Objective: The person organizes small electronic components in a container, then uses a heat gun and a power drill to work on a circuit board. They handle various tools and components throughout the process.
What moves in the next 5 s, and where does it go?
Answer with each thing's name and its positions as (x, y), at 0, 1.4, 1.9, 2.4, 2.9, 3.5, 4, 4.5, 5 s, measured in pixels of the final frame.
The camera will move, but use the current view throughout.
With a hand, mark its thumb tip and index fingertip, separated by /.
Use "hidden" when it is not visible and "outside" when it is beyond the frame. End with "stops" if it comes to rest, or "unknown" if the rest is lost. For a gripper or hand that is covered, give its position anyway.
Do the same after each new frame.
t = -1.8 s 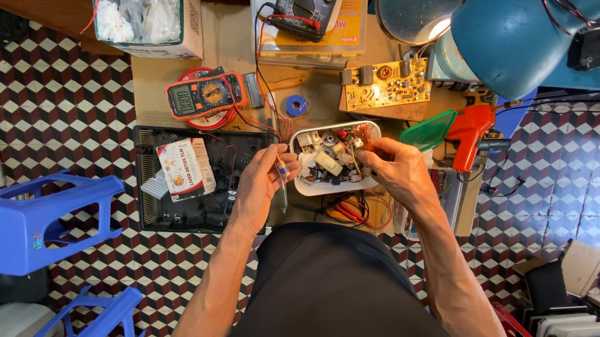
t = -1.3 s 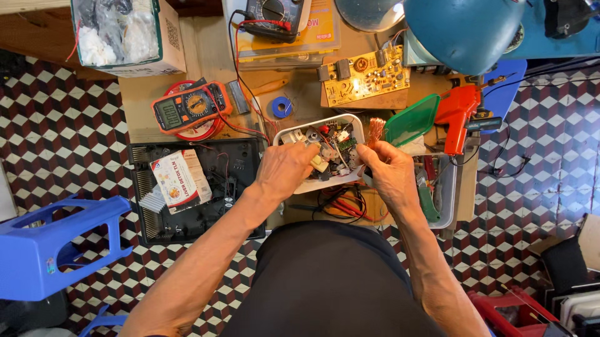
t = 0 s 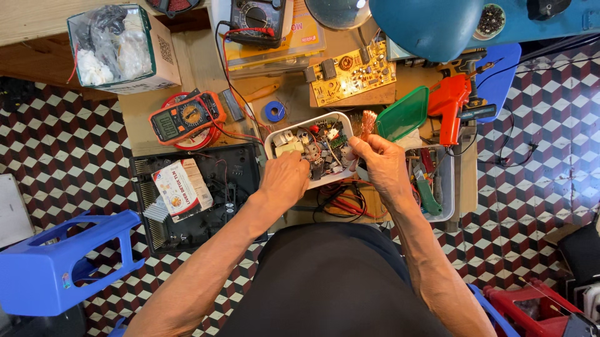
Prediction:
small flat dark electronic component: hidden (311, 140) (319, 128) (337, 127) stops
left hand: (305, 177)/(302, 171) (300, 139)/(307, 133) (307, 132)/(317, 118) (320, 128)/(327, 128) (319, 129)/(327, 128) (323, 132)/(327, 126) (322, 133)/(328, 127) stops
right hand: (354, 140)/(350, 153) (330, 155)/(335, 152) (335, 145)/(330, 135) (361, 120)/(347, 121) (355, 122)/(345, 124) (354, 129)/(345, 124) stops

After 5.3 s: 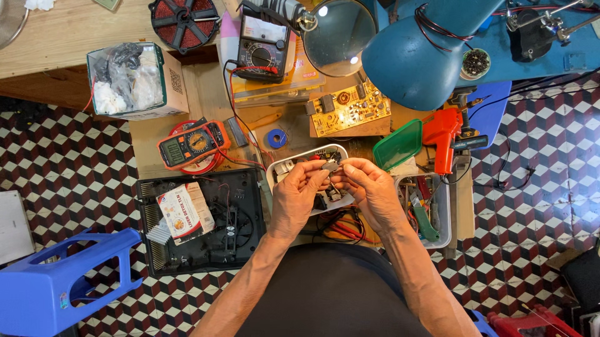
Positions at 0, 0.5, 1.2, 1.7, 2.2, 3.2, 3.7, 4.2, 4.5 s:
black and cream block component: hidden hidden hidden hidden hidden (324, 193) (307, 185) (263, 186) (263, 186)
left hand: (325, 174)/(326, 165) (326, 176)/(325, 165) (330, 185)/(329, 170) (317, 186)/(315, 169) (321, 209)/(327, 192) (316, 199)/(319, 184) (316, 194)/(305, 174) (262, 185)/(261, 172) (260, 184)/(261, 172)
right hand: (351, 167)/(343, 164) (351, 168)/(343, 162) (352, 168)/(346, 160) (351, 166)/(345, 156) (361, 180)/(360, 176) (358, 183)/(358, 178) (359, 182)/(358, 177) (337, 200)/(332, 198) (339, 198)/(332, 189)

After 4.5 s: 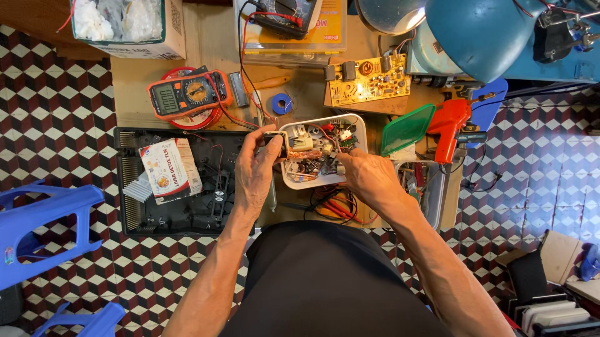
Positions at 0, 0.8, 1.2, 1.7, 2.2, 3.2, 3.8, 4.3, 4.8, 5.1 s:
black and cream block component: (276, 143) (279, 144) (279, 143) (281, 143) (278, 142) (271, 140) (264, 136) (254, 135) (265, 140) (272, 138)
left hand: (276, 141)/(274, 129) (277, 139)/(278, 130) (275, 138)/(278, 129) (267, 134)/(276, 130) (260, 133)/(274, 128) (251, 133)/(270, 126) (244, 135)/(263, 125) (232, 135)/(254, 125) (246, 138)/(266, 127) (255, 136)/(272, 128)
right hand: (349, 169)/(341, 159) (337, 168)/(327, 163) (333, 160)/(329, 160) (325, 138)/(314, 127) (317, 135)/(309, 126) (298, 157)/(304, 141) (299, 157)/(303, 144) (312, 167)/(312, 160) (318, 159)/(320, 150) (320, 166)/(325, 161)

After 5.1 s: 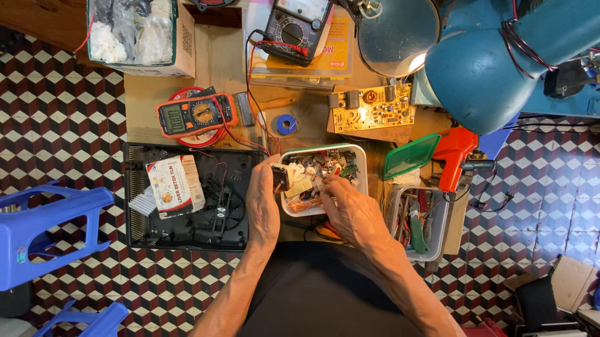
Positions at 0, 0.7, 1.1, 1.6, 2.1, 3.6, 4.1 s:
green plastic lid: (412, 156) (412, 156) (412, 156) (412, 156) (412, 156) (441, 227) (390, 212)
black and cream block component: (279, 178) (313, 177) (327, 177) (343, 182) (343, 182) hidden hidden
left hand: (262, 169)/(279, 160) (315, 176)/(309, 158) (322, 173)/(321, 157) (313, 194)/(310, 170) (291, 195)/(274, 171) (325, 178)/(332, 160) (315, 177)/(305, 147)
right hand: (325, 198)/(330, 192) (343, 192)/(348, 187) (333, 205)/(332, 196) (376, 199)/(371, 191) (404, 191)/(407, 181) (460, 262)/(462, 252) (421, 238)/(422, 222)

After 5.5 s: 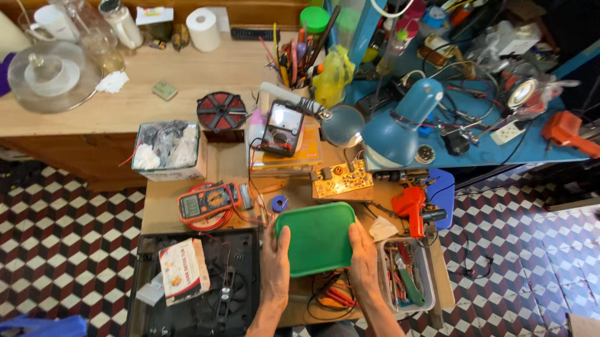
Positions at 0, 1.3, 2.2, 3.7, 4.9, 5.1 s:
white plastic tub of electronic components: (316, 243) (202, 153) (231, 152) (221, 164) stops
green plastic lid: (316, 238) (216, 150) (229, 150) (220, 162) stops
closed tub with green lid: hidden (317, 233) (317, 233) (331, 241) (314, 239) (314, 239)
white and red tea box: (185, 271) (185, 271) (185, 271) (185, 271) (200, 289) (232, 286)
left hand: (282, 231)/(279, 221) (211, 155)/(182, 143) (219, 151)/(209, 146) (310, 249)/(289, 247) (222, 307)/(182, 280) (246, 314)/(211, 274)
right hand: (354, 228)/(346, 217) (292, 241)/(298, 231) (356, 276)/(357, 273) (350, 241)/(348, 238) (276, 296)/(282, 286) (253, 287)/(259, 278)

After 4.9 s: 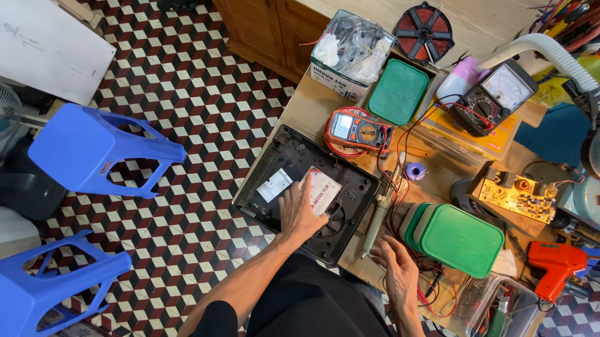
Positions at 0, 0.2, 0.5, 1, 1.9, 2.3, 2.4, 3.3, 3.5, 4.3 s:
white and red tea box: (322, 191) (352, 208) (363, 227) (321, 228) (308, 167) stops
finned aluminium heat sink: (275, 185) (275, 185) (275, 185) (278, 169) (344, 152) (373, 154) (383, 161) (506, 210) (512, 215) (523, 223)
small black chip: hidden hidden hidden hidden hidden hidden hidden (537, 218) (545, 221) (521, 230)
left hand: (324, 217)/(306, 172) (348, 238)/(338, 186) (327, 219)/(316, 193) (274, 191)/(267, 164) (335, 179)/(324, 147) (359, 181)/(352, 148) (371, 185)/(363, 154) (492, 213)/(467, 186) (498, 213)/(472, 191) (504, 196)/(479, 193)
right hand: (383, 243)/(383, 236) (362, 220)/(362, 214) (369, 221)/(369, 216) (320, 237)/(334, 209) (350, 182)/(355, 169) (358, 190)/(363, 184) (376, 202)/(373, 195) (541, 230)/(547, 215) (547, 229)/(552, 219) (510, 240)/(523, 223)

